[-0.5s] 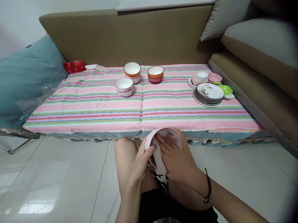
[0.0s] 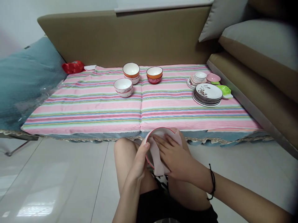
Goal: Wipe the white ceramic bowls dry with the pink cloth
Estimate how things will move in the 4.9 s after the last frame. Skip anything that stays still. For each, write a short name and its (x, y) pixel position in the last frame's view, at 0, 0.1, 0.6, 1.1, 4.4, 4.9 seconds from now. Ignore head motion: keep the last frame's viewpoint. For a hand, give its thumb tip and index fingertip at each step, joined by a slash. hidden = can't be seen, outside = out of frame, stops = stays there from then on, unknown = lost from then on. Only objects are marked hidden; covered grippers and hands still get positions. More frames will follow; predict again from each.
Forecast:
white ceramic bowl with red trim: (161, 149) (161, 150) (161, 148) (162, 150) (161, 147) (163, 143)
pink cloth: (163, 151) (165, 152) (163, 155) (166, 150) (164, 150) (177, 153)
left hand: (149, 141)/(154, 137) (150, 141)/(155, 137) (149, 142)/(153, 135) (149, 142)/(153, 136) (157, 132)/(152, 150) (141, 128)/(145, 141)
right hand: (161, 168)/(150, 146) (165, 159)/(154, 143) (156, 171)/(146, 152) (158, 182)/(147, 148) (167, 144)/(162, 128) unknown

